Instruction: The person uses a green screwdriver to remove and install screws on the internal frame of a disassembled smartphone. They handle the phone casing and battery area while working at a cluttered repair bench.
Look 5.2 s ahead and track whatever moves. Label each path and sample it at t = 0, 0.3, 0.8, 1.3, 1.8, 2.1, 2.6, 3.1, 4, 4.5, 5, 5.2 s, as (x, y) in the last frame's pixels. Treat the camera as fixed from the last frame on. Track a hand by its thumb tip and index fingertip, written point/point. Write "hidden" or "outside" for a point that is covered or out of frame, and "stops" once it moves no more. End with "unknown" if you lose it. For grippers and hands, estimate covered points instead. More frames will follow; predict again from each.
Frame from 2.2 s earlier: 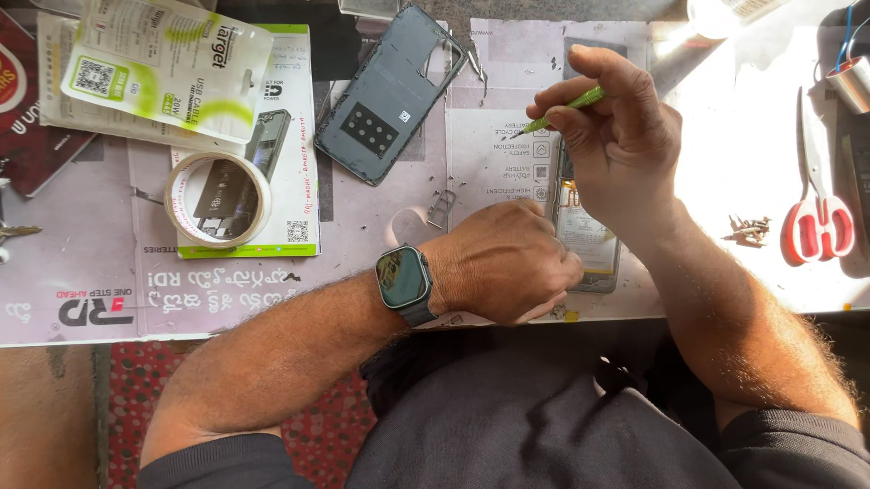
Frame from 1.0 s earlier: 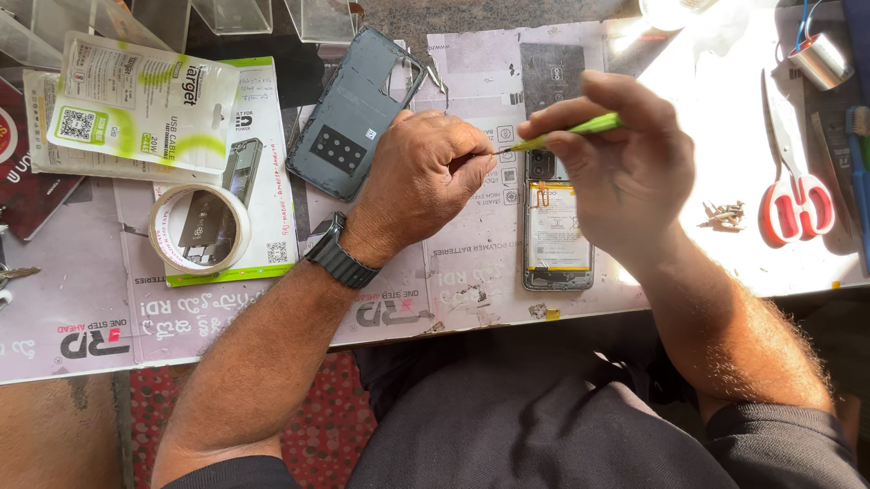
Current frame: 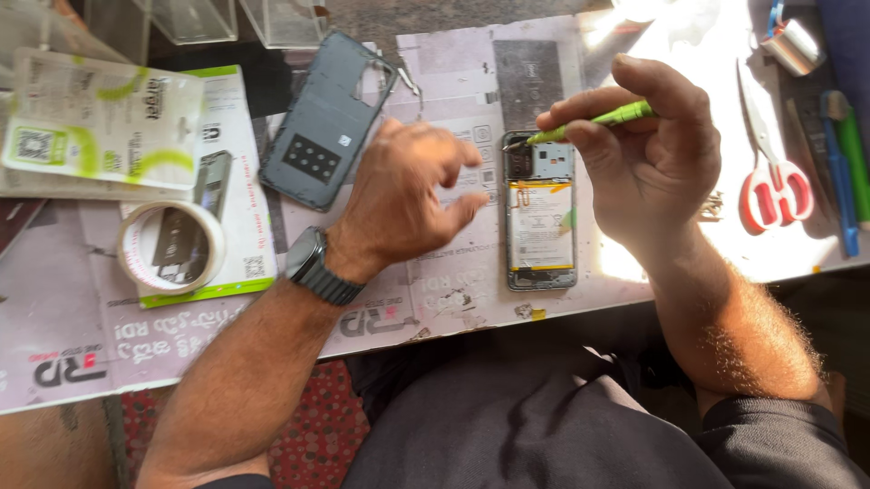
green screwdriver: (585, 126) (603, 109) (585, 106) (572, 104) (568, 107) (566, 104) (569, 107) (566, 106) (446, 170) (405, 170) (550, 116) (550, 116)
left hand: (490, 201)/(461, 187) (491, 271)/(510, 222) (490, 274)/(510, 226) (497, 274)/(512, 227) (498, 296)/(506, 237) (503, 302)/(505, 236) (508, 300)/(504, 239) (508, 301)/(498, 246) (359, 141)/(366, 145) (288, 65)/(310, 94) (466, 187)/(467, 162) (473, 181)/(471, 162)
right hand: (573, 130)/(618, 74) (584, 112)/(620, 64) (567, 109)/(600, 66) (541, 113)/(568, 57) (561, 110)/(565, 64) (549, 100)/(559, 61) (552, 99)/(566, 59) (562, 104)/(572, 63) (446, 163)/(447, 122) (404, 166)/(388, 121) (552, 123)/(595, 53) (554, 126)/(593, 52)

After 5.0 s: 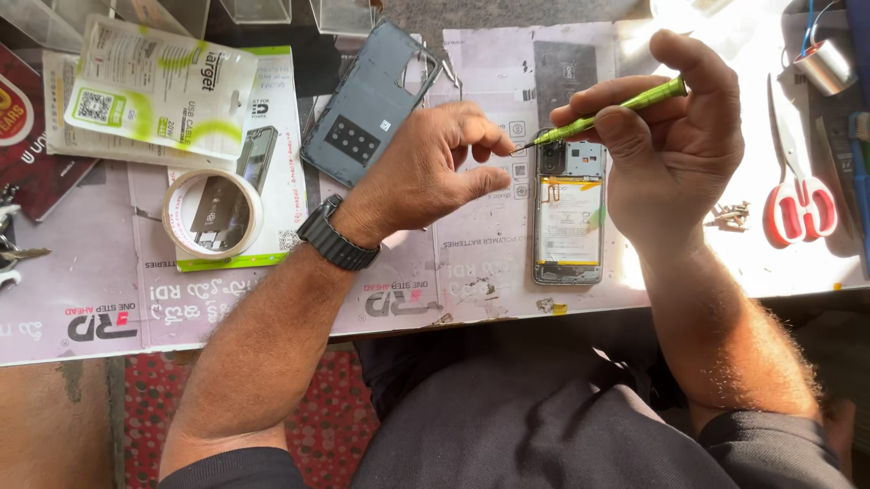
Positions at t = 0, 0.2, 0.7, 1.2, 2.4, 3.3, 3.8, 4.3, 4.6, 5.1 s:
green screwdriver: (604, 115) (603, 115) (601, 125) (595, 123) (600, 131) (668, 282) (679, 168) (613, 98) stops
left hand: (508, 182)/(511, 158) (517, 176)/(515, 158) (516, 168)/(503, 160) (519, 171)/(503, 164) (517, 166)/(498, 166) (538, 290)/(555, 249) (538, 290)/(558, 206) (532, 283)/(535, 186) stops
right hand: (604, 122)/(654, 58) (606, 125)/(651, 58) (605, 135)/(655, 68) (597, 130)/(650, 68) (594, 136)/(649, 85) (664, 276)/(712, 244) (667, 166)/(729, 132) (604, 99)/(643, 56) (600, 99)/(636, 54) (599, 101)/(631, 58)

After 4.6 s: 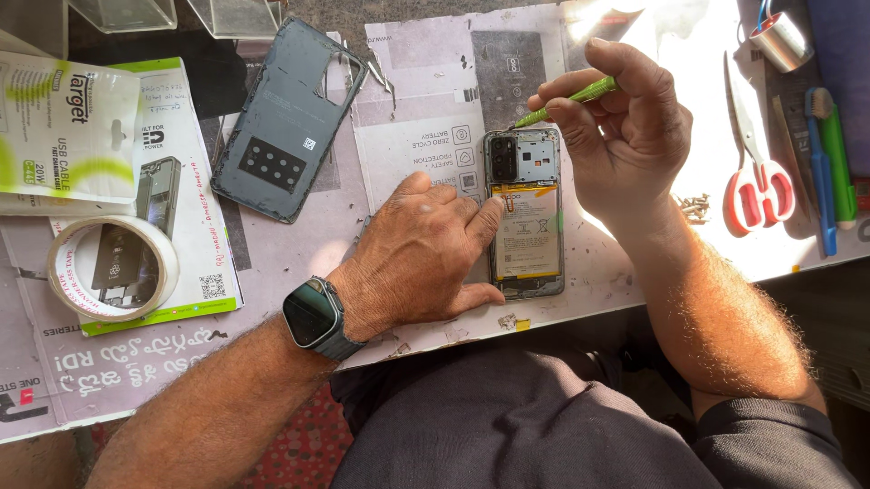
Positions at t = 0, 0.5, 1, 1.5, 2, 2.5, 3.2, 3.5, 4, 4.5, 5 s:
green screwdriver: (564, 103) (564, 106) (565, 107) (566, 107) (561, 113) (562, 113) (560, 154) (559, 154) (586, 153) (582, 151) (576, 159)
left hand: (497, 308)/(491, 199) (501, 310)/(493, 201) (501, 311)/(493, 202) (500, 311)/(493, 205) (500, 310)/(493, 205) (501, 309)/(492, 205) (489, 202)/(469, 170) (481, 197)/(468, 192) (482, 198)/(466, 198) stops
right hand: (555, 104)/(591, 54) (553, 107)/(586, 59) (555, 104)/(592, 58) (558, 104)/(592, 55) (546, 115)/(578, 66) (554, 113)/(585, 68) (563, 153)/(611, 96) (564, 155)/(611, 98) (587, 160)/(650, 91) (580, 157)/(644, 88) (569, 165)/(633, 100)

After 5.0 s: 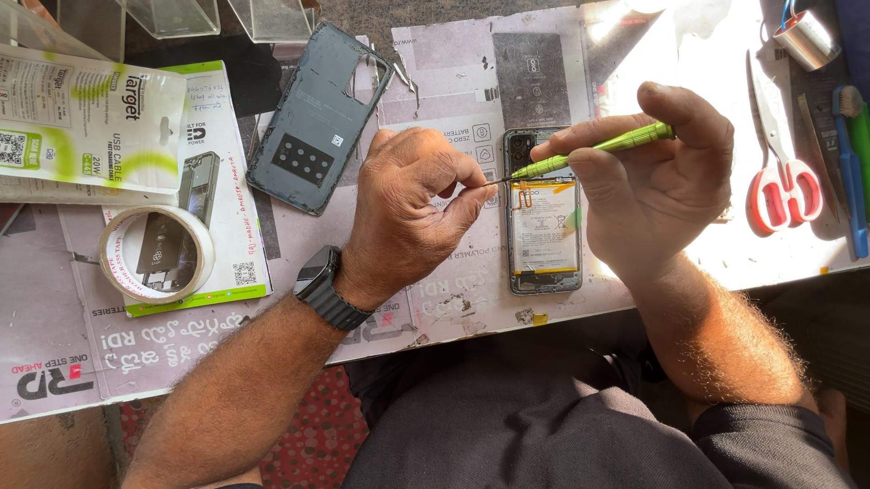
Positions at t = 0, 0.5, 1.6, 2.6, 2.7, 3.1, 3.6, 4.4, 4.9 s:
green screwdriver: (587, 153) (582, 121) (573, 109) (571, 112) (567, 113) (562, 101) (553, 97) (570, 94) (554, 96)
left hand: (496, 193)/(477, 195) (501, 249)/(501, 184) (520, 272)/(504, 172) (519, 271)/(504, 171) (520, 272)/(507, 172) (513, 268)/(522, 175) stops
right hand: (581, 160)/(642, 97) (575, 120)/(622, 70) (562, 106)/(601, 67) (558, 110)/(596, 63) (558, 110)/(591, 61) (534, 107)/(549, 48) (548, 93)/(555, 21) (556, 82)/(568, 25) (553, 87)/(554, 32)

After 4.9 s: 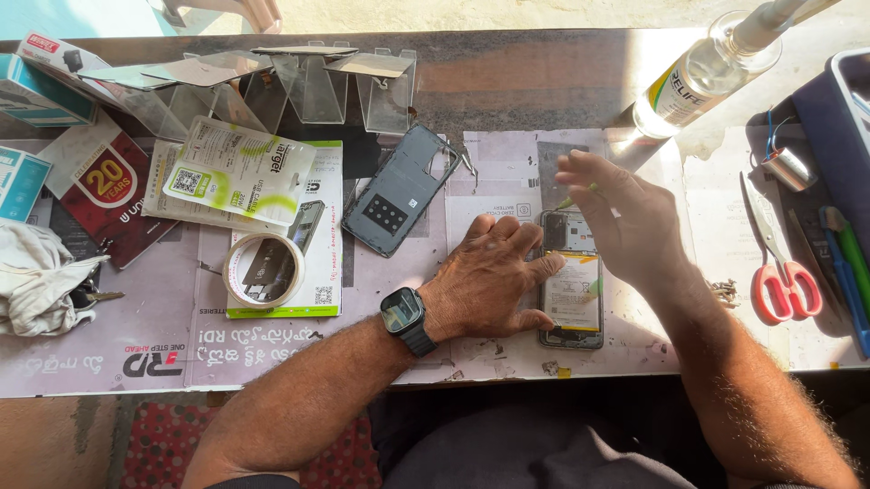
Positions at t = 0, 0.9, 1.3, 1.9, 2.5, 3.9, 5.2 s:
green screwdriver: (576, 197) (590, 193) (546, 233) (483, 240) (582, 197) (573, 207) (570, 211)
left hand: (548, 335)/(556, 261) (550, 333)/(559, 259) (435, 171)/(435, 196) unknown
right hand: (575, 192)/(576, 157) (584, 184)/(600, 147) (544, 233)/(570, 195) (475, 238)/(489, 202) (579, 197)/(620, 144) (569, 205)/(606, 162) (570, 208)/(606, 163)

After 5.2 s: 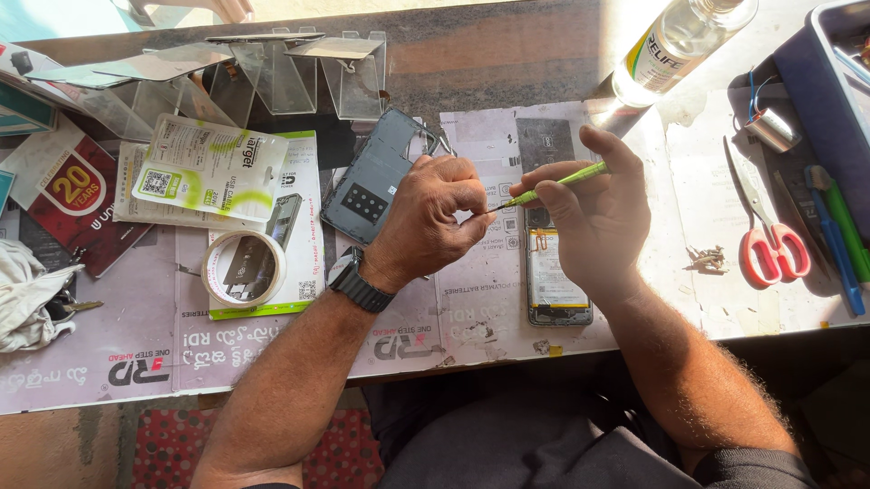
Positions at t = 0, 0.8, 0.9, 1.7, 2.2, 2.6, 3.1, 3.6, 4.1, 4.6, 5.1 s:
green screwdriver: (551, 187) (581, 198) (616, 205) (638, 271) (625, 271) (622, 271) (610, 274) (603, 272) hidden hidden hidden
opened smartphone with exposed battery: (556, 261) (556, 261) (556, 261) (542, 220) (545, 221) (553, 215) stops
left hand: (494, 218)/(473, 225) (503, 247)/(500, 203) (519, 283)/(526, 210) (540, 295)/(547, 239) (538, 289)/(548, 242) (538, 288)/(547, 241) (539, 288)/(549, 241) (543, 282)/(560, 236) stops
right hand: (550, 184)/(585, 134) (580, 200)/(627, 152) (612, 207)/(667, 159) (626, 268)/(676, 237) (608, 274)/(645, 240) (606, 275)/(642, 241) (588, 278)/(625, 239) (598, 272)/(603, 236) stops

